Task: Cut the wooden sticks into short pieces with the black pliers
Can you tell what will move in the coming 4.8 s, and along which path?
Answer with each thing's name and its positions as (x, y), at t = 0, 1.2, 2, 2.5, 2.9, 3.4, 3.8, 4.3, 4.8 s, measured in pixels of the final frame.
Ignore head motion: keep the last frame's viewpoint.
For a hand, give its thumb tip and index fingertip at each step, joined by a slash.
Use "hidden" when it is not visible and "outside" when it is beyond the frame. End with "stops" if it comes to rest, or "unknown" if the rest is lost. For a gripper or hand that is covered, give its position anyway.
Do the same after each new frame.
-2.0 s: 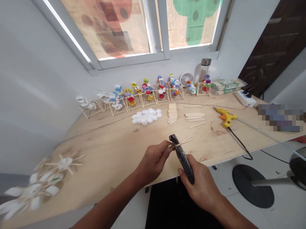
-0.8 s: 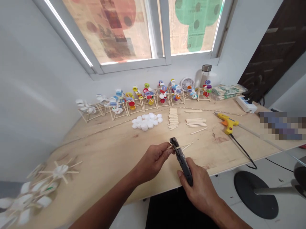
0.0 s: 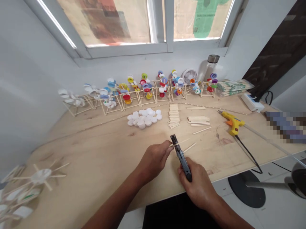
black pliers: (182, 158) (180, 158) (178, 157) (179, 156) (183, 155) (212, 169) (214, 171) (215, 166) (216, 163)
thin wooden stick: (173, 146) (170, 147) (169, 146) (169, 144) (159, 139) (168, 140) (179, 121) hidden hidden
left hand: (172, 149)/(170, 155) (169, 149)/(167, 157) (167, 150)/(169, 149) (166, 148)/(168, 148) (158, 142)/(161, 140) (169, 142)/(170, 141) (178, 126)/(179, 123) (191, 123)/(189, 122) (196, 121)/(194, 120)
right hand: (181, 171)/(182, 172) (179, 172)/(179, 172) (178, 168)/(179, 168) (179, 167)/(180, 167) (181, 169)/(181, 171) (205, 174)/(199, 169) (208, 179)/(200, 173) (212, 174)/(202, 168) (213, 172)/(202, 166)

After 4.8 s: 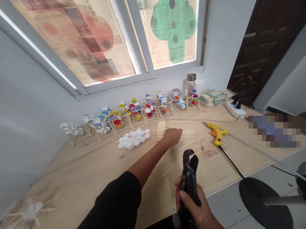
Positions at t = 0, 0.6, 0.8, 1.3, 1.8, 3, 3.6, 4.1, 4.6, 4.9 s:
long wooden stick: (172, 169) (172, 169) (172, 169) (173, 166) (167, 176) (176, 184) stops
short wooden stick piece: hidden hidden hidden hidden hidden hidden hidden (158, 143) (161, 145) (161, 148)
left hand: (180, 136)/(179, 135) (161, 138)/(160, 137) (159, 139)/(157, 139) (170, 170)/(169, 167) (164, 181)/(161, 185) (163, 146)/(163, 148) (162, 150)/(162, 152) (151, 143)/(155, 145) (156, 144)/(160, 147) (154, 146)/(158, 148)
right hand: (183, 191)/(177, 185) (181, 191)/(176, 186) (181, 191)/(176, 185) (181, 193)/(177, 186) (179, 190)/(177, 180) (176, 181)/(177, 180) stops

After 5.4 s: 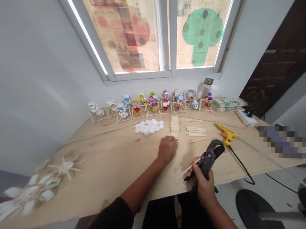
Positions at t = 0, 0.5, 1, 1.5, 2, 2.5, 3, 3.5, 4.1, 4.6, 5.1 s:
black pliers: (206, 163) (207, 164) (203, 159) (200, 159) (199, 159) (200, 160) (201, 161) (201, 162) (202, 163) (201, 163) (194, 186)
long wooden stick: (191, 167) (191, 168) (187, 167) (184, 169) (183, 170) (184, 170) (185, 171) (184, 171) (185, 172) (185, 170) (176, 156)
short wooden stick piece: (176, 141) (176, 150) (176, 162) (178, 174) (177, 178) (178, 177) (179, 178) (179, 178) (180, 178) (181, 174) hidden
left hand: (177, 143)/(178, 145) (177, 143)/(178, 145) (181, 160)/(182, 169) (185, 168)/(183, 181) (183, 169)/(184, 183) (184, 174)/(182, 181) (184, 175)/(182, 182) (185, 176)/(183, 183) (184, 176)/(182, 184) (183, 176)/(180, 183) (169, 166)/(168, 172)
right hand: (194, 164)/(193, 163) (194, 164)/(193, 164) (191, 162)/(191, 161) (187, 163)/(187, 162) (186, 167)/(187, 164) (186, 167)/(188, 162) (187, 166)/(189, 162) (187, 167)/(189, 164) (187, 167)/(189, 164) (186, 166)/(189, 163) (186, 198)/(184, 191)

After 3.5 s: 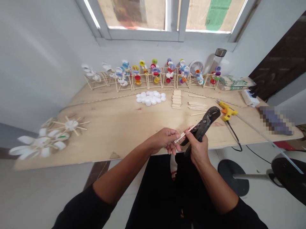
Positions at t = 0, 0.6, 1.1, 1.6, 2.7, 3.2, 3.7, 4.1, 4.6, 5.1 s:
black pliers: (201, 128) (201, 129) (201, 129) (191, 145) (185, 141) (184, 139) (181, 135) (180, 133) (180, 130) (179, 126)
long wooden stick: (184, 134) (184, 135) (184, 134) (179, 118) (184, 124) (183, 123) (182, 118) (181, 116) (180, 113) (180, 111)
left hand: (184, 137)/(182, 143) (184, 137)/(181, 143) (182, 137)/(179, 143) (173, 125)/(170, 131) (170, 129)/(172, 134) (169, 127)/(170, 133) (169, 123)/(169, 128) (168, 120)/(169, 126) (168, 117)/(168, 123) (168, 113)/(169, 119)
right hand: (187, 131)/(189, 130) (187, 131)/(189, 130) (186, 131)/(189, 129) (183, 153)/(182, 149) (178, 148)/(177, 146) (177, 146)/(176, 147) (174, 142)/(174, 143) (174, 139)/(174, 142) (173, 137)/(173, 140) (174, 132)/(176, 136)

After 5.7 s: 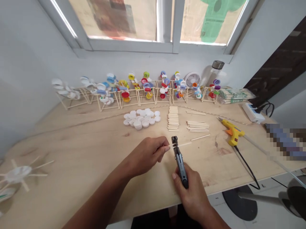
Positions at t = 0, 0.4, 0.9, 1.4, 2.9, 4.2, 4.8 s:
black pliers: (180, 163) (181, 163) (180, 167) (180, 165) (180, 170) (183, 201) (183, 205)
long wooden stick: (180, 145) (177, 149) (178, 152) (179, 148) (179, 152) (183, 178) (182, 181)
short wooden stick piece: hidden (163, 144) (162, 157) hidden hidden hidden hidden
left hand: (168, 147)/(166, 156) (164, 149)/(163, 154) (172, 158)/(167, 159) (170, 156)/(171, 155) (167, 161)/(171, 159) (168, 193)/(175, 191) (167, 191)/(171, 191)
right hand: (173, 174)/(175, 179) (175, 176)/(177, 180) (176, 181)/(176, 185) (178, 178)/(179, 181) (177, 189)/(176, 184) outside/(175, 218) outside/(175, 224)

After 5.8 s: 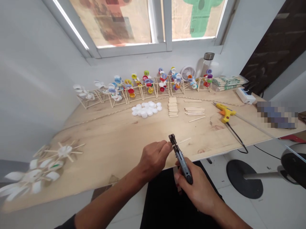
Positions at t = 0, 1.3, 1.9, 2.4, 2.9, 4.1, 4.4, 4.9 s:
black pliers: (181, 160) (181, 159) (185, 153) (185, 148) (185, 146) (182, 137) (182, 141) (185, 146)
long wooden stick: (180, 142) (180, 145) (183, 137) (181, 132) (181, 129) (180, 123) (180, 127) (184, 129)
left hand: (170, 149)/(171, 150) (172, 149)/(174, 154) (174, 141)/(174, 148) (175, 135)/(171, 143) (175, 131)/(171, 136) (171, 128)/(173, 129) (172, 131)/(173, 131) (175, 135)/(175, 140)
right hand: (178, 174)/(177, 170) (184, 170)/(182, 163) (183, 162)/(183, 161) (180, 158)/(181, 158) (182, 154)/(182, 153) (180, 147)/(181, 147) (178, 151)/(177, 154) (185, 155)/(185, 154)

